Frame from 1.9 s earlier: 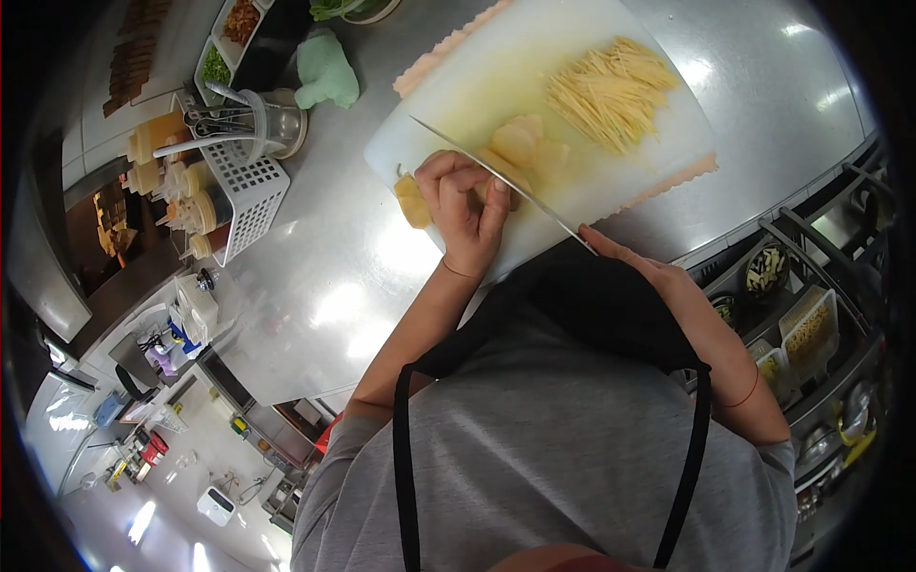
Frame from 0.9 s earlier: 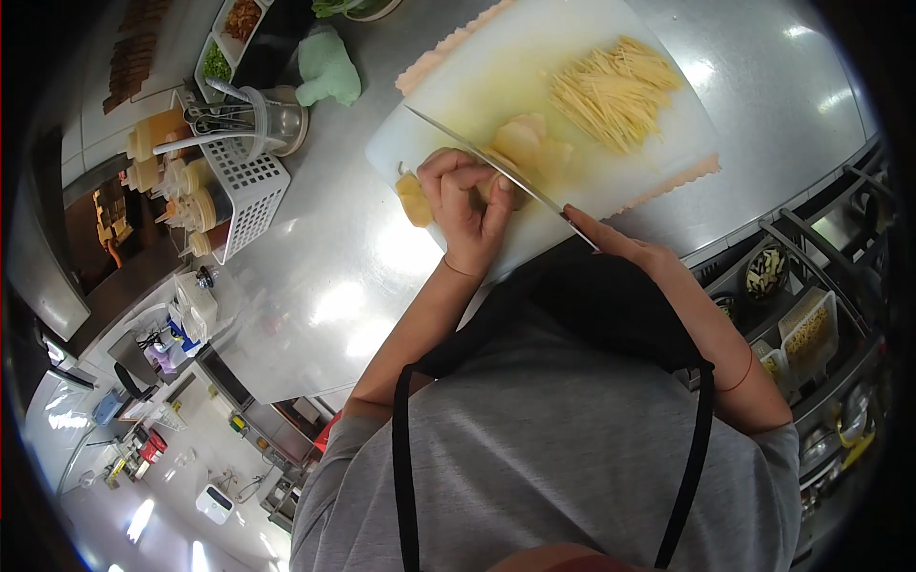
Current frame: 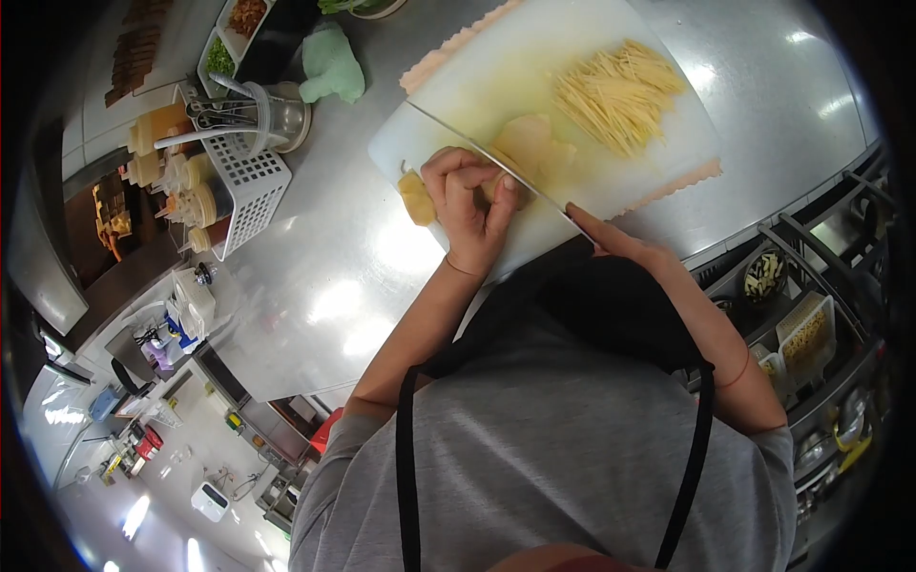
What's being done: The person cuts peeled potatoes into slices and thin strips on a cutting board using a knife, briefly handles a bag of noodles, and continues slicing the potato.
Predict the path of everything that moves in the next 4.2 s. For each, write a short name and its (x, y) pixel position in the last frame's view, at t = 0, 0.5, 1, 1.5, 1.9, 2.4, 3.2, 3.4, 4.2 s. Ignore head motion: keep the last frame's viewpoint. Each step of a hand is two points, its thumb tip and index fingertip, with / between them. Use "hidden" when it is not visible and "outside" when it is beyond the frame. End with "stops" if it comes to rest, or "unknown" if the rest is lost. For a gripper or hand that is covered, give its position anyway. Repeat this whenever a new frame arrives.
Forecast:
orange-handled chef's knife: (515, 173) (522, 188) (526, 189) (527, 190) (545, 189) (528, 190) (538, 181) (521, 180) (524, 184)
right hand: (619, 260)/(576, 208) (636, 289)/(593, 224) (640, 293)/(596, 232) (638, 294)/(596, 231) (618, 271)/(590, 221) (640, 299)/(602, 237) (606, 253)/(582, 214) (617, 278)/(588, 221) (616, 275)/(578, 220)

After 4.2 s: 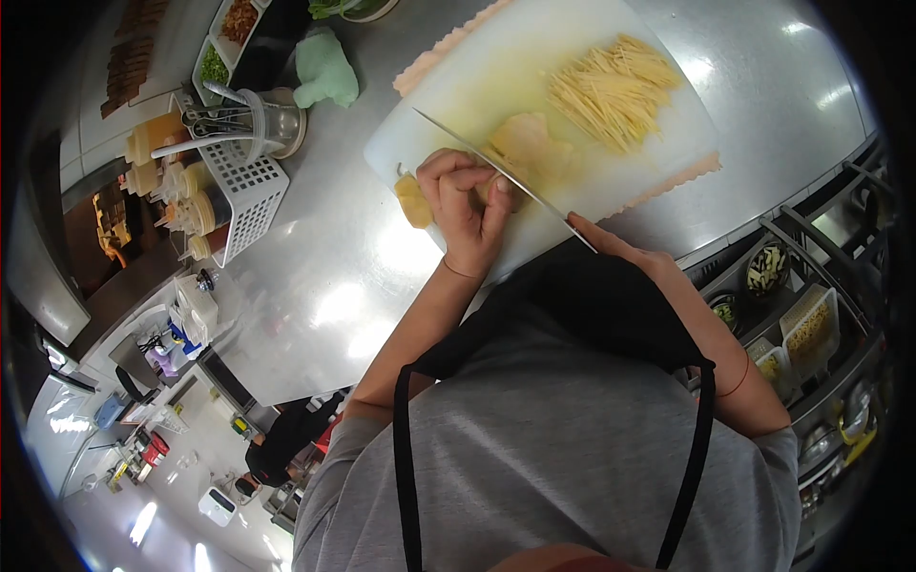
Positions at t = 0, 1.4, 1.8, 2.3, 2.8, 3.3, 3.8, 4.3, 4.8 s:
orange-handled chef's knife: (520, 184) (533, 198) (555, 206) (554, 205) (560, 215) (550, 208) (725, 194) (739, 197) (736, 185)
stack of thin potato slices: (525, 142) (525, 142) (542, 153) (525, 136) (530, 122) (522, 82) (469, 107) (511, 131) (550, 157)
left hand: (501, 178)/(489, 173) (495, 201)/(464, 157) (516, 157)/(513, 151) (513, 130)/(505, 113) (524, 147)/(525, 105) (524, 108)/(521, 69) (465, 116)/(455, 106) (541, 166)/(554, 157) (551, 166)/(543, 111)
right hand: (616, 274)/(576, 220) (579, 246)/(567, 207) (578, 243)/(565, 202) (577, 244)/(565, 204) (576, 247)/(564, 204) (588, 247)/(569, 204) (757, 292)/(753, 229) (762, 285)/(760, 223) (754, 274)/(752, 211)

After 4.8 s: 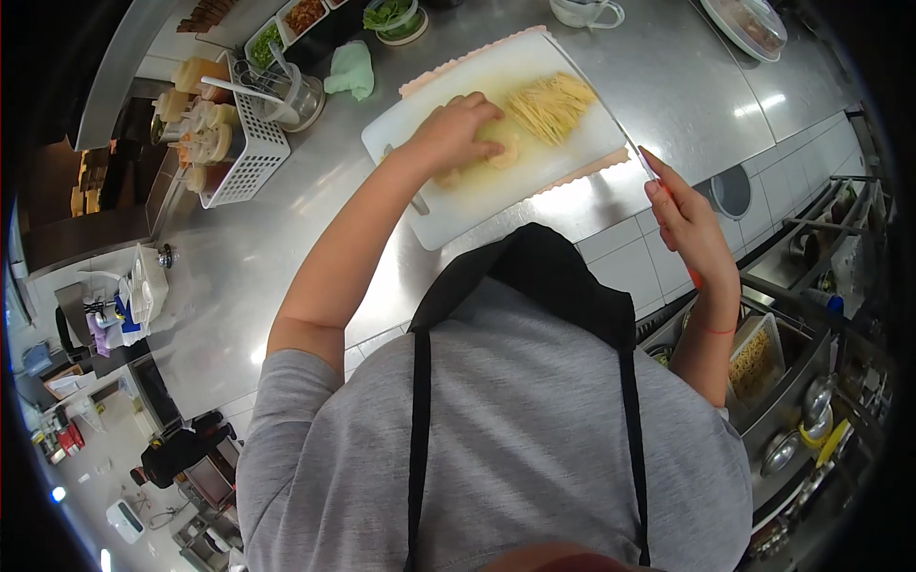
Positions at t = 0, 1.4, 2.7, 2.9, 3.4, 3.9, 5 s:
orange-handled chef's knife: (621, 132) (544, 74) (543, 70) (542, 72) (534, 129) (566, 167) (569, 173)
stack of thin potato slices: (499, 146) (510, 119) (504, 127) (501, 127) (473, 127) stops
left hand: (499, 144)/(498, 110) (489, 106)/(490, 110) (490, 114)/(492, 115) (496, 122)/(495, 111) (474, 119)/(469, 104) (469, 123)/(460, 106) (469, 122)/(468, 107)
right hand: (646, 183)/(642, 156) (519, 115)/(533, 84) (512, 124)/(539, 65) (516, 121)/(537, 70) (547, 161)/(555, 147) (600, 198)/(603, 204) (601, 200)/(612, 216)

